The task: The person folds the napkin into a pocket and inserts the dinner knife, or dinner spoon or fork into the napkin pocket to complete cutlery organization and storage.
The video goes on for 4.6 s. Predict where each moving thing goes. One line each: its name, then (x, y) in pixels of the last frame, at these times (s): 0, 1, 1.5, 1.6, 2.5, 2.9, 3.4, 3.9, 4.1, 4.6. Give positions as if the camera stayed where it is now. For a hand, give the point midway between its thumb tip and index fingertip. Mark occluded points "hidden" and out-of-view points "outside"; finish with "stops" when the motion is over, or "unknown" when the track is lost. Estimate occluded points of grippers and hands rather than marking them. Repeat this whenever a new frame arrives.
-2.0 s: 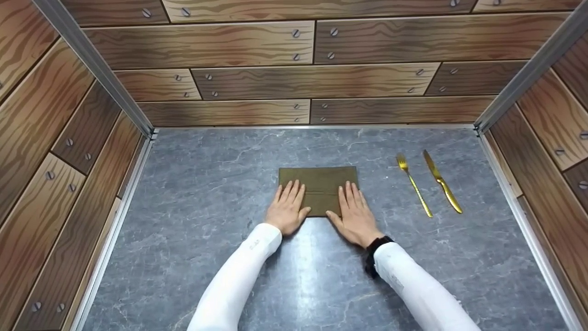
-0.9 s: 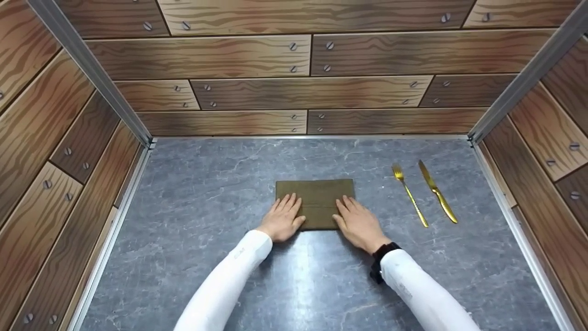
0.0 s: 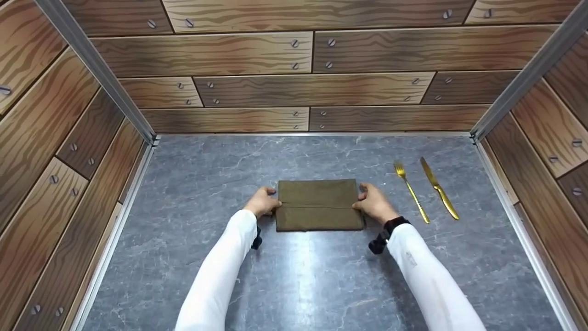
left hand: (287, 202) (290, 205) (291, 207) (291, 208) (294, 223) (294, 225) (293, 222) (294, 222) (313, 222) (324, 232)
right hand: (364, 199) (361, 203) (365, 207) (365, 207) (364, 220) (364, 224) (362, 226) (362, 227) (361, 226) (355, 226)

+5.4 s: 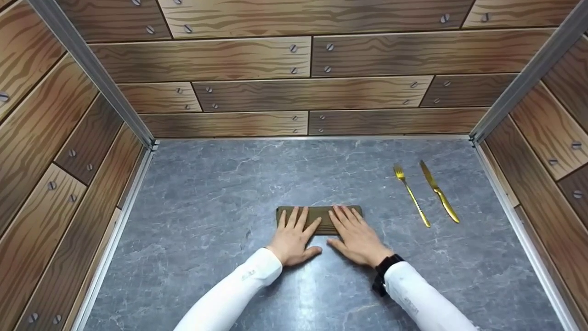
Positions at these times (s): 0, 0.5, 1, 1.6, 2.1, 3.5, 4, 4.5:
left hand: (328, 235) (325, 227) (312, 224) unknown
right hand: (337, 228) (339, 218) (344, 218) (343, 218) (346, 217) (340, 218) (309, 218) (308, 211)

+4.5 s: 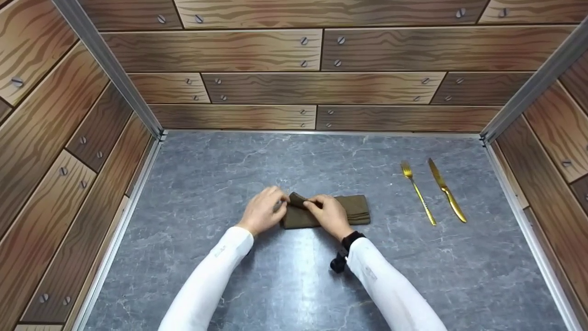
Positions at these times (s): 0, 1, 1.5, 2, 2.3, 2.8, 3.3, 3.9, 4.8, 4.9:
right hand: (313, 206) (313, 204) (310, 207) (306, 214) (307, 214) (307, 220) (308, 212) (304, 221) stops

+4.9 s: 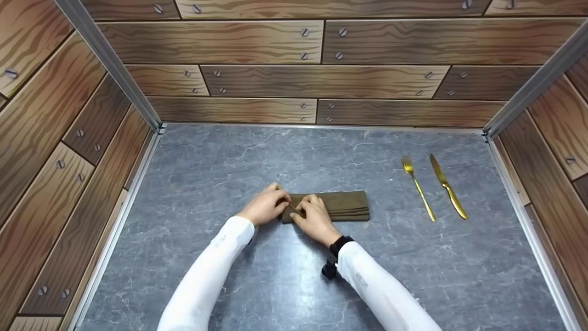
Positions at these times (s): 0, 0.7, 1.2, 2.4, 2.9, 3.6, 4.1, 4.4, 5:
left hand: (298, 206) (297, 205) (318, 202) (323, 202) unknown
right hand: (303, 217) (308, 213) (338, 201) (349, 197) (348, 200) (351, 199) (358, 201) (361, 209) (361, 205)

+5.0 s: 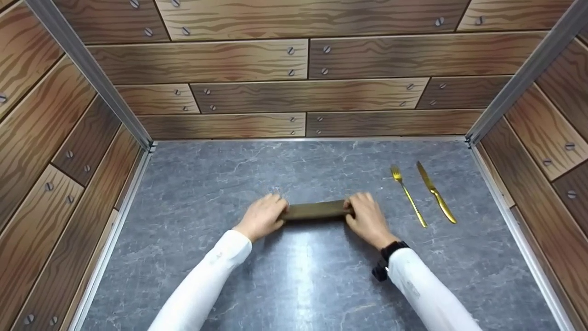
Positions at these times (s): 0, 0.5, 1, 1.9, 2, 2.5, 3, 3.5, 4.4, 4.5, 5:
olive green cloth napkin: (315, 211) (317, 222) stops
left hand: (295, 219) (316, 224) (315, 218) (315, 218) (315, 217) (304, 219) (295, 233) (299, 252) (327, 264) stops
right hand: (353, 214) (346, 218) (342, 222) (341, 222) (340, 221) (344, 229) (350, 238) (349, 217) (329, 203) (329, 203) (336, 199)

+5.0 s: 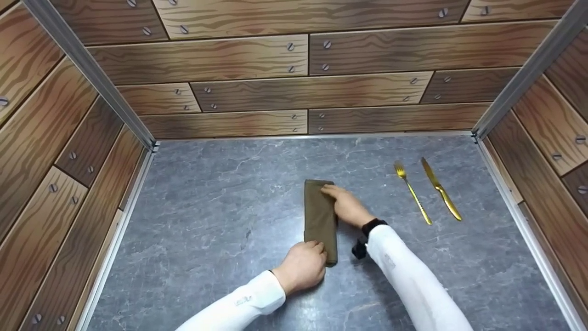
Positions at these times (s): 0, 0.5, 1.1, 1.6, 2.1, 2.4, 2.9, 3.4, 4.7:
gold fork: (413, 193) (413, 193) (411, 191) (400, 199) (366, 190) (348, 191) (337, 199) (337, 196) (311, 199)
left hand: (330, 260) (337, 256) (382, 246) (383, 242) (368, 220) (361, 226) (352, 233) (330, 236) (327, 271)
right hand: (338, 196) (403, 187) (414, 193) (409, 207) (372, 191) (354, 194) (343, 192) (343, 187) (320, 200)

